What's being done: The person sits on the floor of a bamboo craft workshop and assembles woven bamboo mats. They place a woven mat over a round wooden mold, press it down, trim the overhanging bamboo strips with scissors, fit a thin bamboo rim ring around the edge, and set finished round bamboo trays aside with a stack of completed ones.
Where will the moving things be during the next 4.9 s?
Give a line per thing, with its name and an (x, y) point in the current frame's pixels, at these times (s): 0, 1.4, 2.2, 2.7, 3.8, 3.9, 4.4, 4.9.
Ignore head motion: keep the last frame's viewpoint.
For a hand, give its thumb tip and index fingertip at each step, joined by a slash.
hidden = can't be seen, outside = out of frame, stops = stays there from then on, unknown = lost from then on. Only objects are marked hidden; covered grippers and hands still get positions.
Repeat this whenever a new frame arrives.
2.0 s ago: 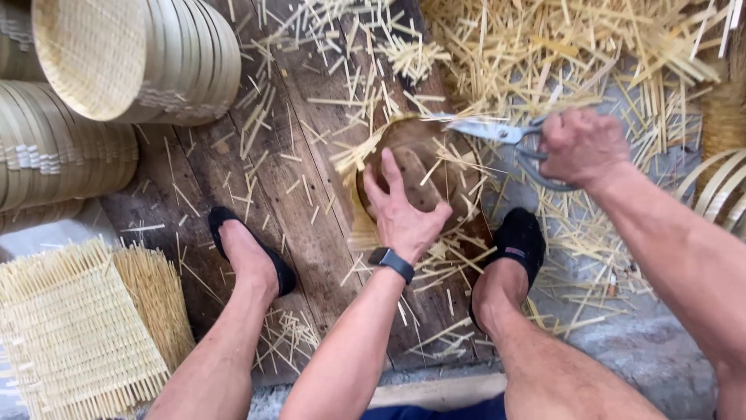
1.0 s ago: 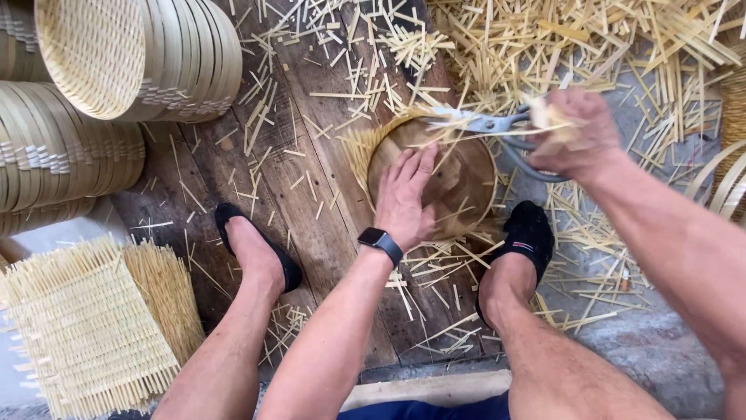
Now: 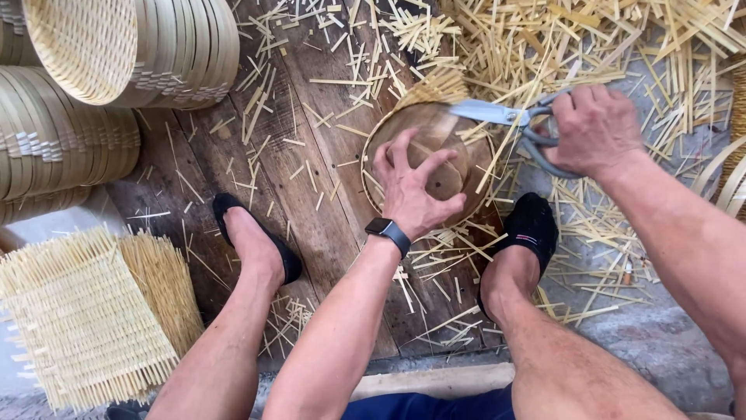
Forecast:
large gray metal scissors: (520, 118) (523, 133) (585, 97) stops
round wooden mold: (428, 166) (434, 178) (453, 208) (442, 214) (434, 175) (435, 180) (450, 185) (494, 197)
round woven bamboo tray: (428, 165) (434, 178) (453, 208) (442, 214) (433, 178) (434, 181) (434, 184) (425, 191)
left hand: (459, 202)/(452, 160) (443, 204)/(458, 143) (451, 142)/(438, 141) (388, 164)/(380, 165) (411, 220)/(414, 213) (426, 223)/(427, 213) (405, 197)/(402, 170) (358, 173)/(379, 172)
right hand: (542, 125)/(571, 118) (561, 156)/(577, 145) (487, 186)/(499, 180) (553, 144)/(538, 141) (485, 203)/(486, 179) (482, 203)/(488, 173) (443, 215)/(488, 138) (506, 206)/(523, 148)

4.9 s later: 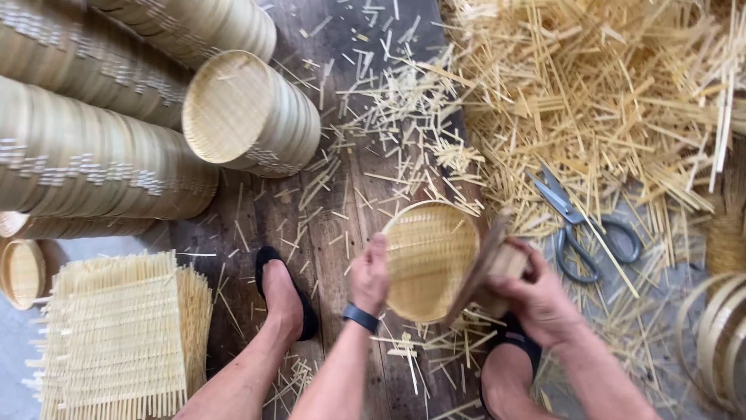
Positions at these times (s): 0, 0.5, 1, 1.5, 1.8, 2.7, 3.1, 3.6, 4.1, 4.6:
round wooden mold: (487, 273) (568, 252) (568, 251) (571, 257) (509, 232) (423, 238) hidden hidden hidden hidden
round woven bamboo tray: (429, 261) (402, 246) (221, 82) (197, 92) (202, 119) stops
square woven bamboo mat: (112, 336) (112, 336) (112, 336) (112, 336) (112, 336) (6, 316) (413, 250) (421, 238) (428, 228) (428, 228)
left hand: (375, 236)/(391, 240) (458, 262)/(440, 233) (248, 152)/(261, 138) (230, 145)/(229, 129) (387, 217)/(384, 209) (43, 345)/(41, 340) (406, 316)/(420, 298) (373, 253)/(368, 243) (379, 230)/(335, 213) (514, 280)/(499, 243)
right hand: (497, 280)/(513, 238) (544, 268)/(598, 219) (549, 269)/(594, 222) (554, 272)/(604, 223) (532, 253)/(555, 215) (490, 236)/(486, 237) (470, 244)/(464, 238) (496, 247)/(510, 228) outside outside

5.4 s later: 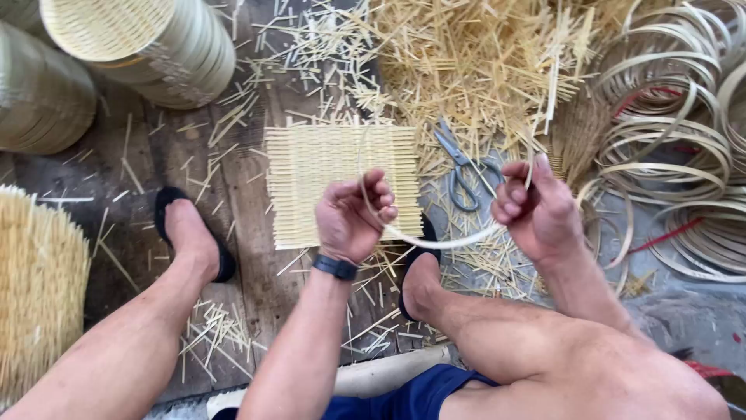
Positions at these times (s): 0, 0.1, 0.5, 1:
thin bamboo rim ring: (446, 177) (429, 210) (376, 196) (344, 191)
left hand: (354, 176)/(376, 176) (339, 160)/(369, 171) (301, 140)/(309, 162) (289, 195)/(286, 184)
right hand: (549, 158)/(508, 169) (516, 146)/(492, 170) (437, 140)/(443, 165) (390, 177)/(397, 169)

